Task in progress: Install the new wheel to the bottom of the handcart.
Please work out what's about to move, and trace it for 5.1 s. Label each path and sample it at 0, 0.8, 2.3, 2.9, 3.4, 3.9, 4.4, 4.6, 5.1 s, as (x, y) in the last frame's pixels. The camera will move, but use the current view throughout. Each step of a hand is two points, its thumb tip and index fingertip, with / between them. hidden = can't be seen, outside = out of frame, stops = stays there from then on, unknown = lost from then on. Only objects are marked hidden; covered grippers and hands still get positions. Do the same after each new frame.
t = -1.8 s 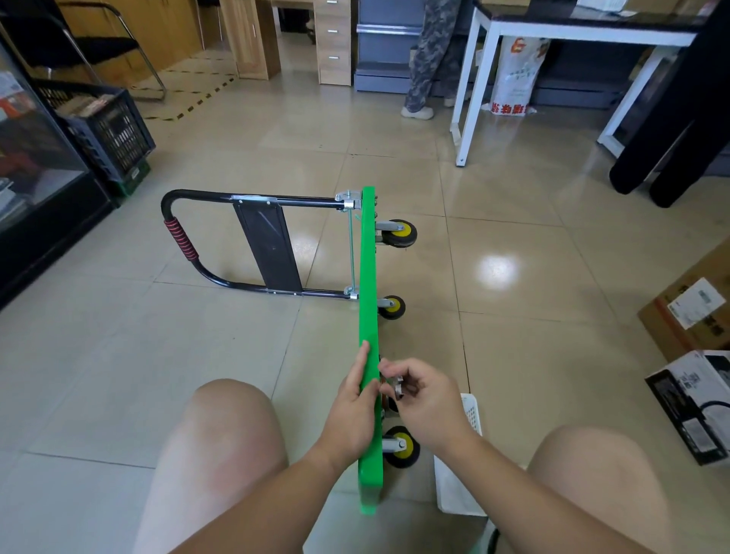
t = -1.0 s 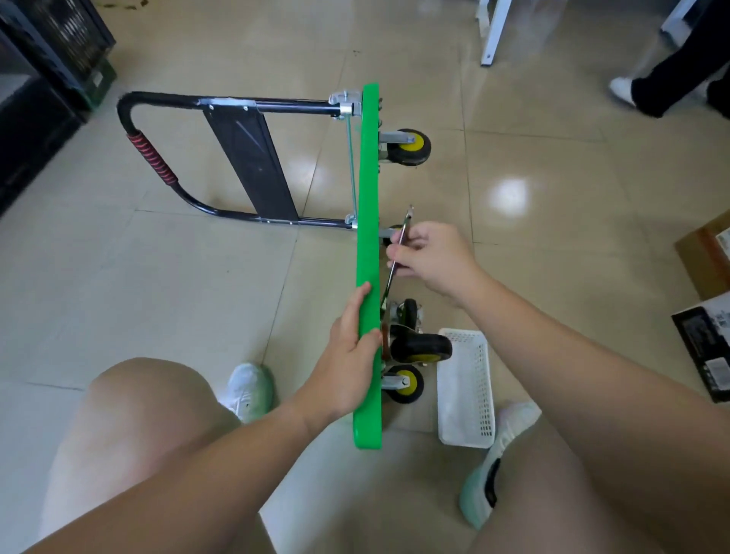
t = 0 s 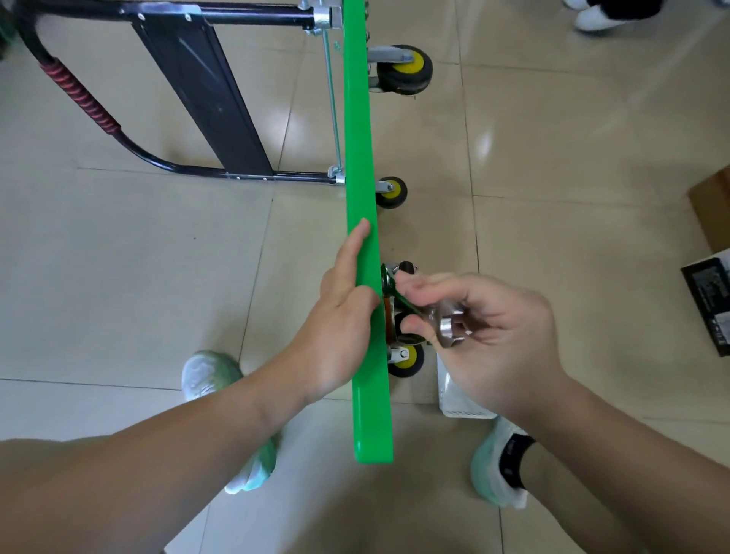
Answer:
silver open-ended wrench: (422, 306) (415, 303) (421, 189) (428, 280) (406, 241) (394, 209) (433, 206) (450, 210) (426, 335)
right hand: (410, 320)/(413, 295) (423, 283)/(402, 275) (417, 170)/(420, 161) (407, 289)/(416, 263) (384, 261)/(387, 234) (382, 204)/(383, 186) (435, 182)/(433, 178) (445, 213)/(450, 192) (416, 319)/(407, 311)

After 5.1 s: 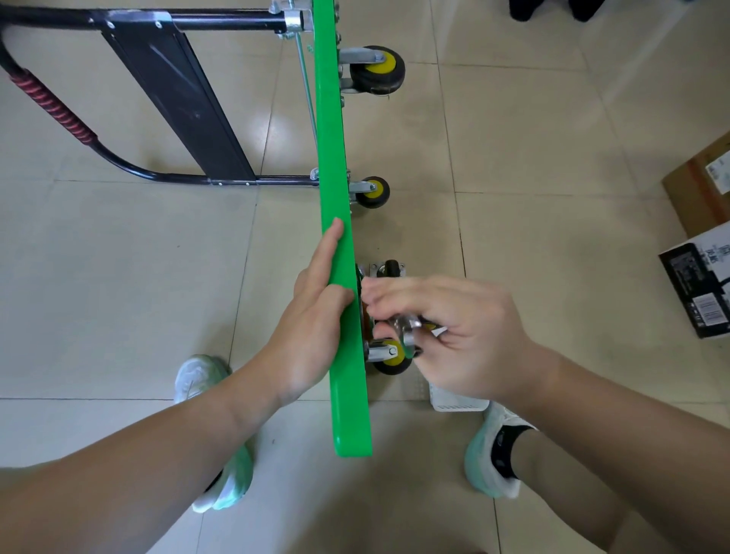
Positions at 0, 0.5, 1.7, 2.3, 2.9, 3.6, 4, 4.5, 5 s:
silver open-ended wrench: (400, 327) (378, 362) (400, 187) (395, 260) (373, 207) (406, 199) (391, 252) (370, 245) (363, 220)
right hand: (390, 312)/(379, 304) (378, 313)/(360, 321) (395, 169)/(394, 165) (379, 273)/(380, 253) (364, 202)/(361, 187) (396, 205)/(398, 180) (376, 267)/(376, 235) (354, 255)/(351, 220) (352, 234)/(349, 206)

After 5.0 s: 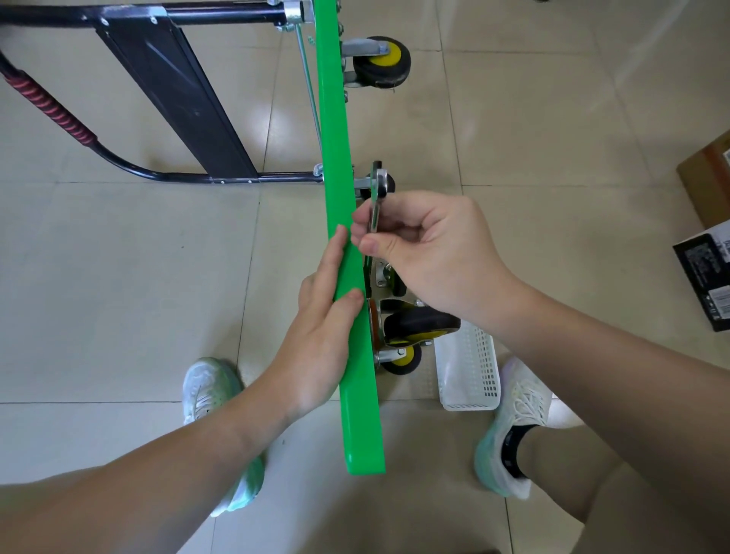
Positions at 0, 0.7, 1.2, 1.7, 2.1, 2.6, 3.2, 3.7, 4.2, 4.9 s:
silver open-ended wrench: (373, 227) (375, 204) (377, 208) (409, 234) (392, 261) (384, 292) (375, 229) (372, 218) (367, 215) (372, 209)
left hand: (352, 293)/(344, 222) (358, 291)/(344, 226) (354, 292)/(344, 225) (350, 295)/(350, 220) (348, 296)/(348, 222) (360, 286)/(350, 219) (354, 287)/(342, 222) (357, 289)/(343, 223) (358, 290)/(345, 223) (352, 274)/(346, 226)
right hand: (361, 242)/(358, 215) (361, 184)/(362, 175) (367, 176)/(371, 178) (402, 234)/(409, 210) (370, 273)/(378, 241) (369, 285)/(365, 264) (358, 238)/(360, 214) (358, 210)/(357, 201) (353, 194)/(354, 180) (355, 185)/(360, 180)

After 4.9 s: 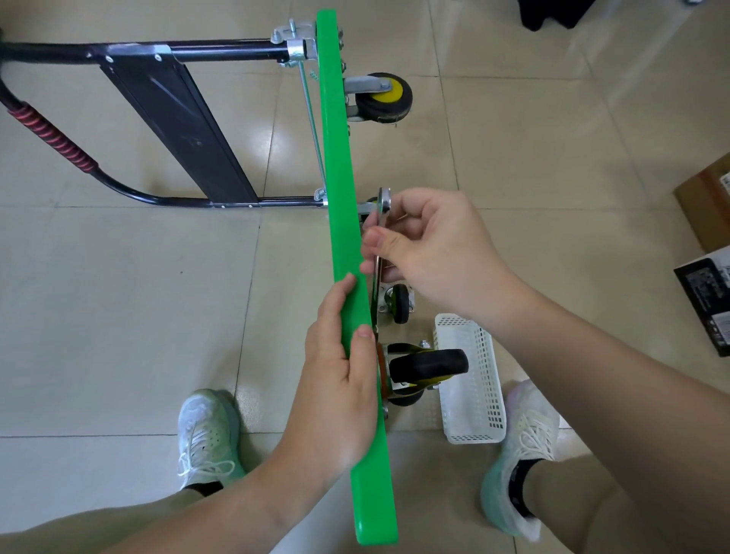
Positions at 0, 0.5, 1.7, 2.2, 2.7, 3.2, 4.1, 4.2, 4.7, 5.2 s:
silver open-ended wrench: (379, 260) (379, 254) (379, 252) (464, 316) (485, 511) (442, 524) (412, 488) (411, 536) (405, 499) (416, 474)
left hand: (358, 324)/(352, 274) (366, 322)/(355, 271) (368, 323)/(352, 270) (355, 347)/(341, 289) (362, 427)/(359, 372) (365, 426)/(360, 380) (360, 419)/(360, 365) (360, 426)/(362, 369) (367, 433)/(362, 367) (364, 436)/(356, 368)
right hand: (361, 235)/(366, 232) (363, 219)/(373, 221) (362, 218)/(370, 224) (462, 300)/(472, 284) (482, 510)/(474, 526) (424, 516)/(414, 528) (413, 486)/(395, 522) (421, 533)/outside (413, 507)/(384, 503) (427, 473)/(396, 465)

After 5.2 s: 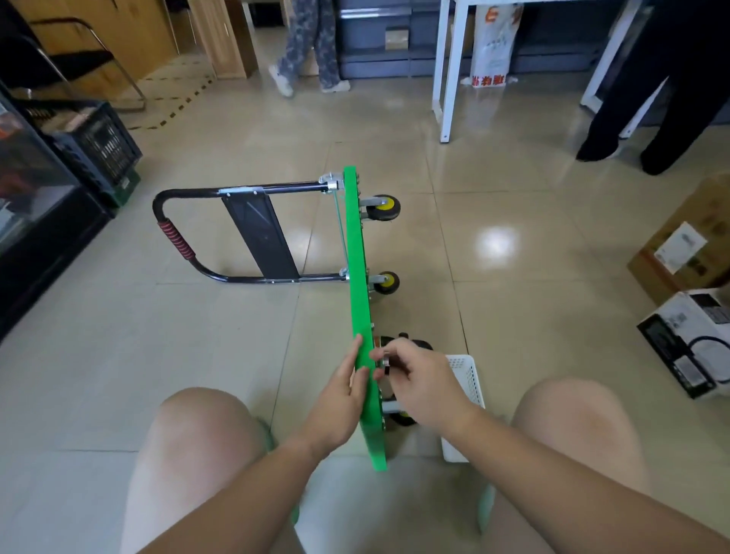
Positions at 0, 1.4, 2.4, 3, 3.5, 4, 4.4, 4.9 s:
silver open-ended wrench: (386, 366) (404, 350) (400, 373) (383, 316) (402, 341) (396, 380) (398, 351) (383, 316)
left hand: (364, 367)/(360, 334) (363, 367)/(367, 321) stops
right hand: (391, 366)/(376, 360) (394, 359)/(397, 340) (395, 372)/(385, 358) (377, 320)/(377, 304) (394, 350)/(392, 330) (399, 366)/(383, 361) (394, 352)/(388, 343) (377, 324)/(376, 308)

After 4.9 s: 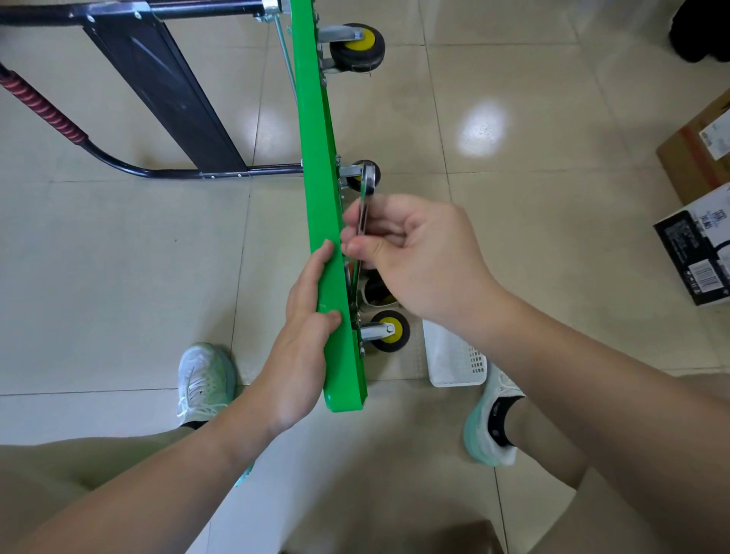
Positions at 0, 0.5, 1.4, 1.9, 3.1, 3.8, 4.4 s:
silver open-ended wrench: (360, 236) (387, 248) (383, 373) (370, 292) (400, 344) (374, 362) (357, 232)
right hand: (350, 249)/(346, 223) (372, 266)/(372, 240) (374, 336)/(352, 342) (355, 289)/(346, 275) (389, 335)/(378, 327) (382, 324)/(354, 329) (345, 245)/(339, 229)

